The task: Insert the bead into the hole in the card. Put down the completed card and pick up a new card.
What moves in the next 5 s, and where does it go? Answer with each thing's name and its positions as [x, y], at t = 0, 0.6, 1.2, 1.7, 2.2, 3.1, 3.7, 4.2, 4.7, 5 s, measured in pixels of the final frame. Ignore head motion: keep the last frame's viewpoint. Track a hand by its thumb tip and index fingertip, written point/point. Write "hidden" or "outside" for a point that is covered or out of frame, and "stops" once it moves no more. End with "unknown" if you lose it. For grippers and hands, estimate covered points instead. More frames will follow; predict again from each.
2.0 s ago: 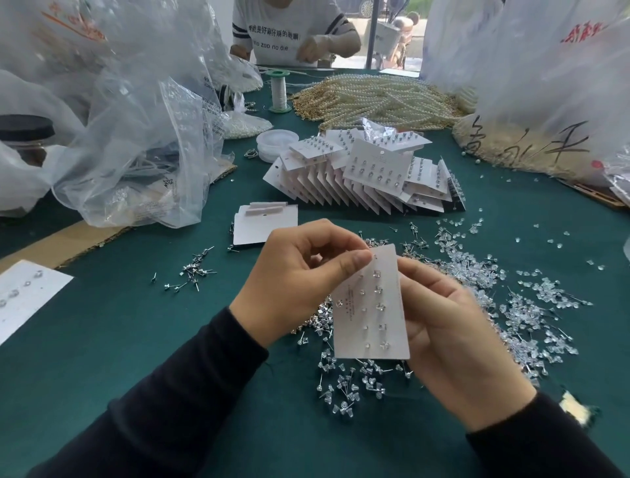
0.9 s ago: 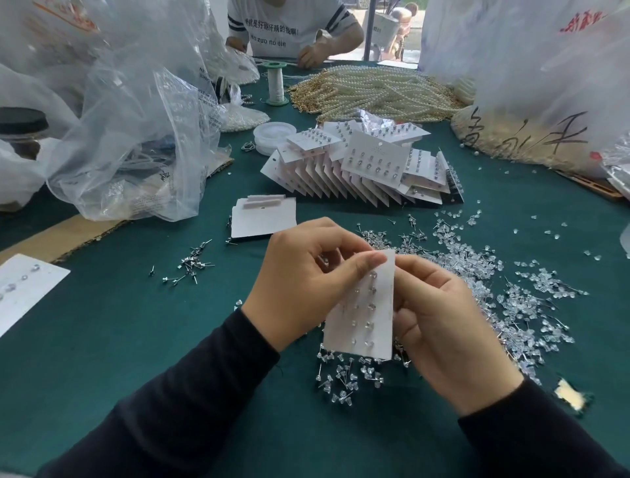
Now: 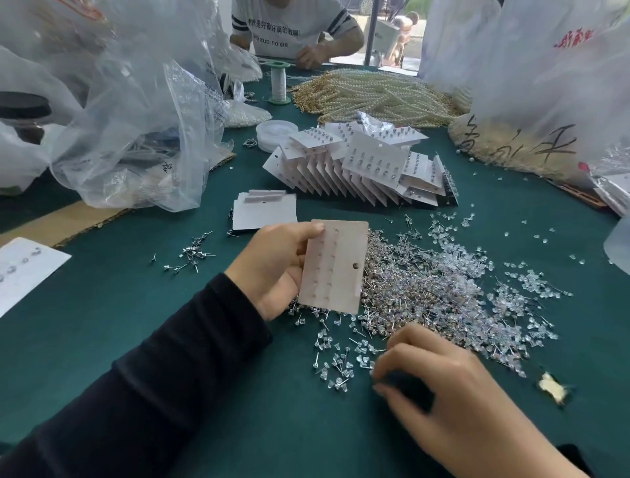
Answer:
white card filled with stud earrings: [334, 266] [344, 278] [353, 290] [356, 304] [352, 300] [351, 298] [388, 249] [342, 118] [334, 131] [334, 131]
left hand: [323, 228]/[339, 229] [338, 235]/[340, 243] [350, 241]/[352, 260] [361, 252]/[356, 275] [360, 251]/[356, 271] [359, 244]/[354, 268] [388, 260]/[390, 256] [330, 113]/[329, 118] [301, 157]/[296, 158] [289, 222]/[286, 210]
right hand: [376, 387]/[374, 383] [379, 374]/[380, 375] [390, 315]/[395, 319] [364, 262]/[362, 256] [367, 260]/[363, 256] [363, 261]/[363, 262] [424, 228]/[422, 221] [481, 265]/[474, 256] [485, 262]/[471, 262] [473, 278]/[463, 268]

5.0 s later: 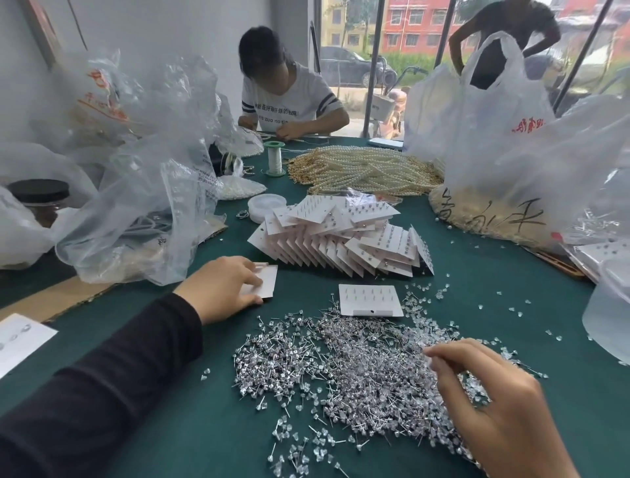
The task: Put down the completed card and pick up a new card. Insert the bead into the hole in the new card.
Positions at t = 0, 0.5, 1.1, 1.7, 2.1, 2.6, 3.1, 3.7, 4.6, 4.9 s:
white card filled with stud earrings: [370, 301] [370, 301] [370, 301] [383, 297] [230, 216] [253, 236] stops
white earring card with punched holes: [258, 281] [259, 278] [324, 316] [455, 324] [466, 319] [456, 324] [423, 367] outside outside [469, 311]
left hand: [266, 295]/[266, 281] [248, 297]/[245, 298] [329, 295]/[333, 292] [375, 292]/[374, 297] [217, 195]/[219, 206] [239, 203]/[239, 220] [412, 417]/[422, 372] outside/[403, 432] [407, 369]/[387, 338] [408, 359]/[397, 354]
right hand: [429, 364]/[419, 353] [426, 368]/[416, 363] [418, 367]/[433, 315] [486, 332]/[476, 338] [505, 334]/[489, 320] [490, 338]/[477, 326] [460, 361]/[452, 357] [430, 367]/[423, 346] outside/[456, 448] [479, 313]/[486, 292]

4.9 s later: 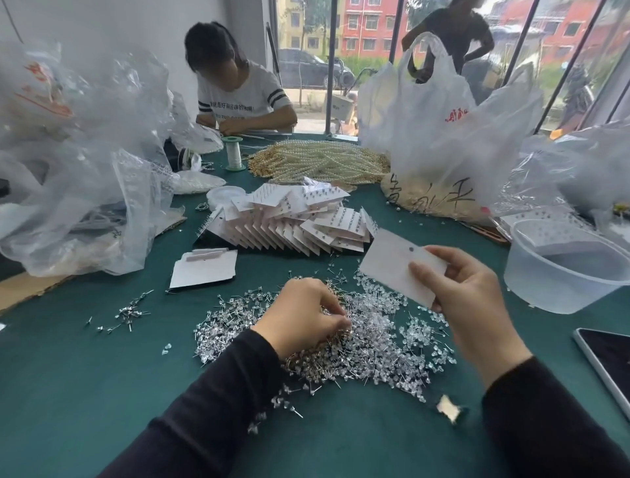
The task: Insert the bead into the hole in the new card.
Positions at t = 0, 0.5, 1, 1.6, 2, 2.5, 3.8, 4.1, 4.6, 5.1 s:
white earring card with punched holes: [403, 267] [379, 300] [382, 302] [392, 297] [336, 261] [334, 269] [356, 275] [357, 273] [356, 274] [391, 262]
left hand: [356, 315]/[347, 314] [347, 279]/[332, 304] [351, 288]/[335, 306] [364, 310]/[355, 286] [341, 283]/[343, 296] [338, 288]/[339, 301] [359, 297]/[362, 313] [359, 295]/[364, 313] [358, 296]/[361, 313] [362, 261]/[383, 297]
right hand: [408, 266]/[415, 250] [381, 295]/[388, 276] [388, 292]/[390, 275] [413, 275]/[396, 278] [414, 321]/[407, 319] [404, 318]/[402, 322] [365, 306]/[366, 308] [366, 308]/[365, 310] [367, 310]/[365, 313] [385, 297]/[383, 299]

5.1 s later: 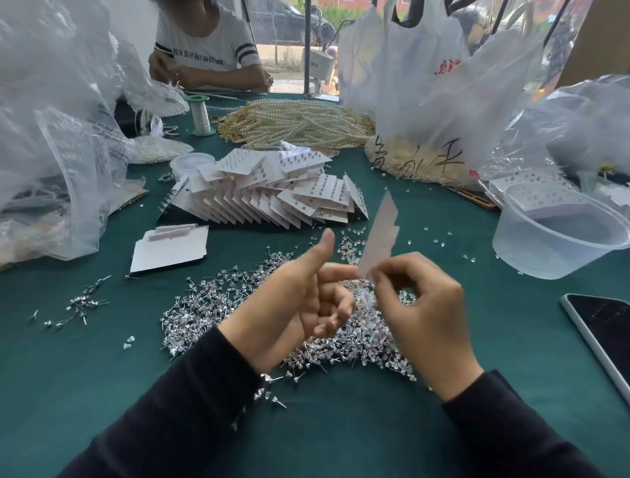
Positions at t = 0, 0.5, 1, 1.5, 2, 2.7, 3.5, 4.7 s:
white earring card with punched holes: [379, 235] [398, 278] [370, 307] [371, 311] [368, 315] [372, 293] [344, 289] [339, 307]
left hand: [347, 236]/[371, 275] [336, 289]/[331, 295] [367, 270]/[372, 274] [358, 269]/[350, 271] [358, 272]/[354, 278] [352, 309]/[370, 277] [345, 271]/[341, 284] [334, 285]/[339, 299]
right hand: [373, 273]/[371, 276] [416, 256]/[412, 255] [389, 276]/[352, 266] [379, 280]/[359, 270] [374, 284]/[347, 271] [379, 289]/[364, 271] [398, 269]/[398, 258] [414, 302]/[414, 302]

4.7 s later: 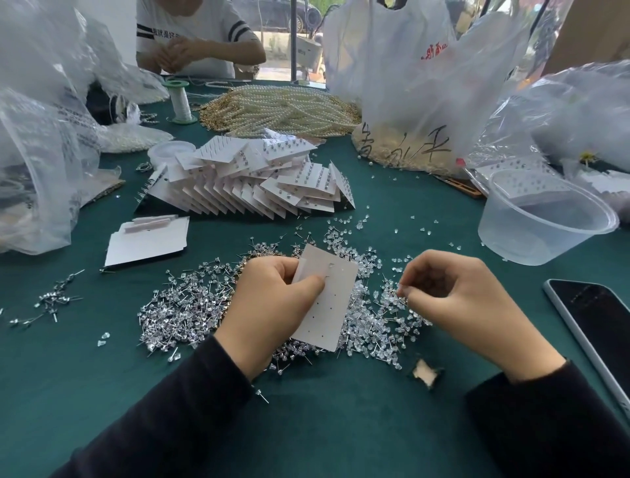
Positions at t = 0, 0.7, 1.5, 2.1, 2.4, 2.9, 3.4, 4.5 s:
white earring card with punched holes: [324, 298] [322, 299] [321, 301] [322, 303] [321, 301] [332, 292] [412, 251] [404, 265]
left hand: [319, 275]/[323, 289] [325, 275]/[320, 290] [327, 278]/[315, 294] [327, 278]/[322, 294] [328, 279]/[323, 294] [340, 266]/[334, 287] [365, 314]/[351, 292] [332, 277]/[333, 276]
right hand: [400, 290]/[399, 291] [344, 261]/[336, 258] [335, 280]/[333, 284] [334, 280]/[332, 283] [336, 280]/[333, 283] [346, 269]/[343, 273] [403, 245]/[400, 235] [393, 252]/[380, 246]

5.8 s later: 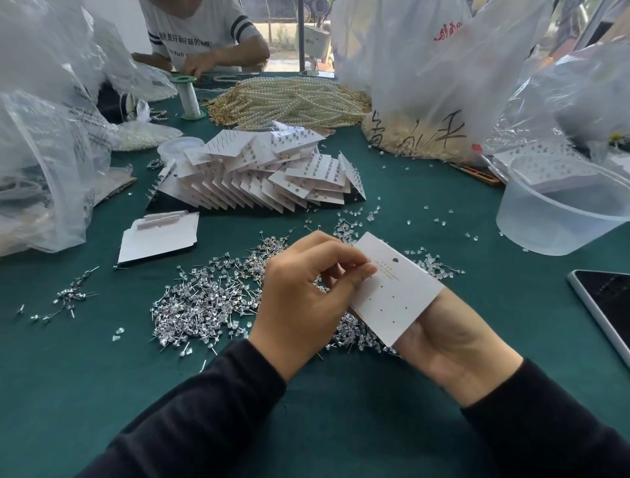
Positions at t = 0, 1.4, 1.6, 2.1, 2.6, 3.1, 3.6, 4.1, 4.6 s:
white earring card with punched holes: [390, 289] [307, 230] [318, 242] [330, 252] [333, 257] stops
left hand: [371, 263]/[365, 263] [305, 232]/[311, 235] [316, 242]/[322, 247] [327, 250]/[332, 254] [332, 256]/[335, 263] [336, 261]/[341, 267] [336, 260]/[340, 268] [333, 259]/[344, 274] [332, 257]/[343, 272]
right hand: [387, 271]/[348, 256] [408, 248]/[403, 248] [412, 247]/[407, 252] [400, 251]/[403, 255] [393, 238]/[391, 239] [342, 264]/[340, 264] [343, 266]/[340, 267] stops

